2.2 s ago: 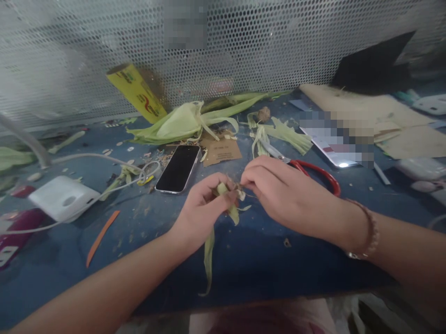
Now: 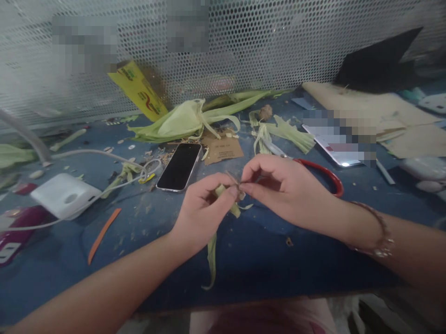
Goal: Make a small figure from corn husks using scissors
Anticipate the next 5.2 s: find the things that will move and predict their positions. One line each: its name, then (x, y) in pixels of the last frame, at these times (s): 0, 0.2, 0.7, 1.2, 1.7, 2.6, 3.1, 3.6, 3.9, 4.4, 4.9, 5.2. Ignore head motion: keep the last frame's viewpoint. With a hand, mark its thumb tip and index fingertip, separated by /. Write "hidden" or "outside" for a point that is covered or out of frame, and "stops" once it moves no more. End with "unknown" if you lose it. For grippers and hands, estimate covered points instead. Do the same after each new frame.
left hand: (236, 188)/(239, 198) (236, 192)/(243, 198) (242, 188)/(248, 188) (244, 189)/(248, 196) (239, 182)/(247, 183) (235, 184)/(237, 179) (233, 188)/(236, 181) (237, 191)/(237, 182) (237, 189)/(237, 176) (234, 189)/(237, 166) (236, 189)/(237, 169) (237, 186)/(233, 183)
right hand: (243, 185)/(246, 188) (247, 185)/(246, 185) (249, 184)/(239, 187) (248, 183)/(241, 185) (251, 182)/(243, 182) (249, 183)/(243, 187) (248, 186)/(242, 191) (248, 186)/(244, 191) (250, 187)/(244, 192) (243, 184)/(232, 191) (242, 187)/(240, 193) (247, 185)/(242, 190)

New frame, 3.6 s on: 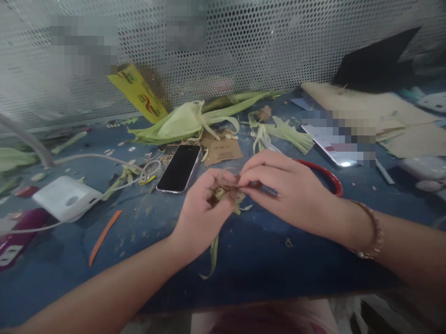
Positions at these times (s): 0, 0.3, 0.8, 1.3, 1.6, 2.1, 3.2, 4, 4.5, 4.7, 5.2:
left hand: (236, 192)/(236, 184) (236, 191)/(235, 178) (233, 190)/(235, 168) (235, 190)/(235, 170) (236, 188)/(232, 185) (232, 187)/(236, 183) stops
right hand: (247, 188)/(243, 193) (248, 189)/(242, 193) (242, 185)/(231, 192) (241, 189)/(238, 195) (246, 186)/(241, 192) (246, 187)/(238, 193) (247, 182)/(247, 187) (249, 193)/(246, 202) (251, 182)/(244, 190) (253, 179)/(245, 184) (255, 176)/(247, 180)

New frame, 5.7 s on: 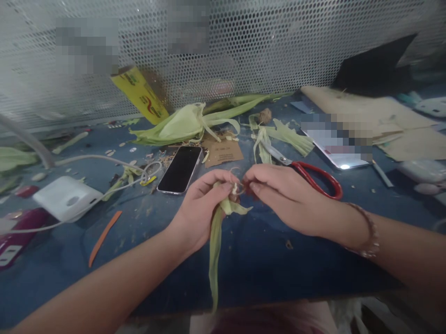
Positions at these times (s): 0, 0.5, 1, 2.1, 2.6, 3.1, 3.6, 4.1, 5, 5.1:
small corn husk figure with long tail and twine: (227, 204) (228, 204) (228, 205) (227, 205) (226, 206) (230, 206) (233, 197) stops
left hand: (235, 184)/(235, 185) (235, 185)/(236, 186) (235, 186)/(235, 188) (223, 178)/(226, 192) (226, 179)/(228, 189) (226, 180)/(228, 191) (229, 191)/(229, 180) (235, 192)/(229, 181) (233, 182)/(232, 186) (235, 182)/(231, 187)
right hand: (254, 185)/(250, 198) (249, 195)/(249, 202) (252, 191)/(251, 203) (249, 199)/(255, 209) (247, 200)/(242, 191) (240, 195)/(241, 197) (240, 186)/(241, 187) (243, 183)/(239, 184) (244, 187)/(238, 188) (243, 187)/(237, 188)

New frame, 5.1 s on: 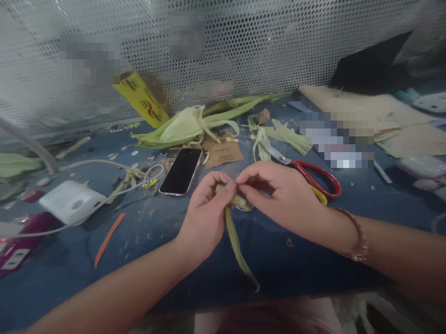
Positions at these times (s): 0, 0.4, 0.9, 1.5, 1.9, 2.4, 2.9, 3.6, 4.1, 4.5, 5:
small corn husk figure with long tail and twine: (233, 199) (229, 199) (231, 200) (232, 200) (231, 197) (232, 200) (236, 201) (237, 184) (236, 184) (235, 185) (231, 186)
left hand: (235, 183)/(231, 188) (233, 180)/(232, 184) (236, 184)/(234, 186) (235, 179)/(232, 186) (230, 175)/(227, 183) (232, 179)/(228, 187) (230, 183)/(231, 191) (247, 188)/(239, 188) (241, 186)/(236, 192) stops
right hand: (243, 187)/(237, 188) (252, 181)/(242, 182) (244, 192)/(247, 200) (246, 195)/(244, 207) (245, 194)/(248, 209) (240, 194)/(250, 197) (239, 188)/(257, 200) (247, 176)/(260, 187) (248, 178)/(259, 188) (248, 176)/(253, 188) (243, 182)/(246, 187)

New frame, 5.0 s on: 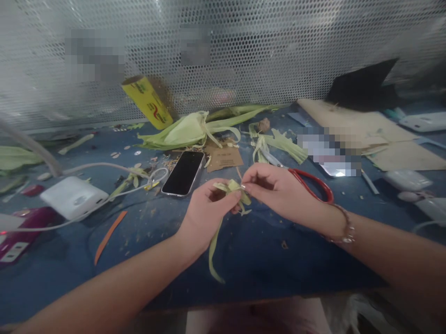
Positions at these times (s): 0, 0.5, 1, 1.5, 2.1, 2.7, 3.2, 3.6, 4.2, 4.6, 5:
small corn husk figure with long tail and twine: (233, 189) (235, 190) (235, 195) (237, 200) (237, 203) (238, 203) (240, 206) (241, 201) (239, 199) (235, 209) (235, 210)
left hand: (244, 193)/(237, 193) (247, 193)/(240, 184) (237, 182)/(239, 186) (233, 185)/(237, 190) (233, 186)/(233, 198) (234, 183)/(236, 190) (238, 185)/(238, 195) (234, 183)/(235, 190) (232, 183)/(236, 189) (232, 194)/(241, 199) (231, 193)/(239, 198)
right hand: (245, 185)/(247, 191) (243, 187)/(249, 188) (240, 189)/(246, 194) (239, 196)/(250, 198) (241, 196)/(248, 201) (242, 195)/(250, 200) (241, 196)/(251, 198) (243, 190)/(251, 194) (246, 191)/(253, 196) (253, 215)/(258, 226) (252, 214)/(256, 227)

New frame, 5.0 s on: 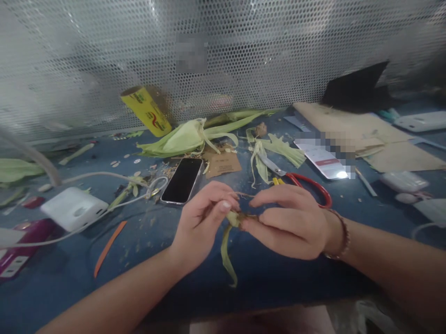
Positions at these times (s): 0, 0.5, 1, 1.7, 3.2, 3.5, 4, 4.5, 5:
small corn husk figure with long tail and twine: (233, 219) (239, 199) (238, 200) (244, 208) (237, 198) stops
left hand: (228, 202)/(236, 207) (223, 185)/(225, 194) (229, 186)/(231, 188) (251, 214)/(244, 205) (243, 205)/(239, 198) (242, 198)/(236, 194) (241, 199)/(236, 195) (240, 196)/(233, 190) (240, 199)/(232, 193)
right hand: (250, 223)/(254, 236) (241, 188)/(249, 193) (240, 193)/(248, 196) (241, 202)/(248, 202) (250, 191)/(250, 200) (250, 190)/(246, 202) (252, 194)/(250, 207) (247, 188)/(247, 199) (240, 186)/(248, 207)

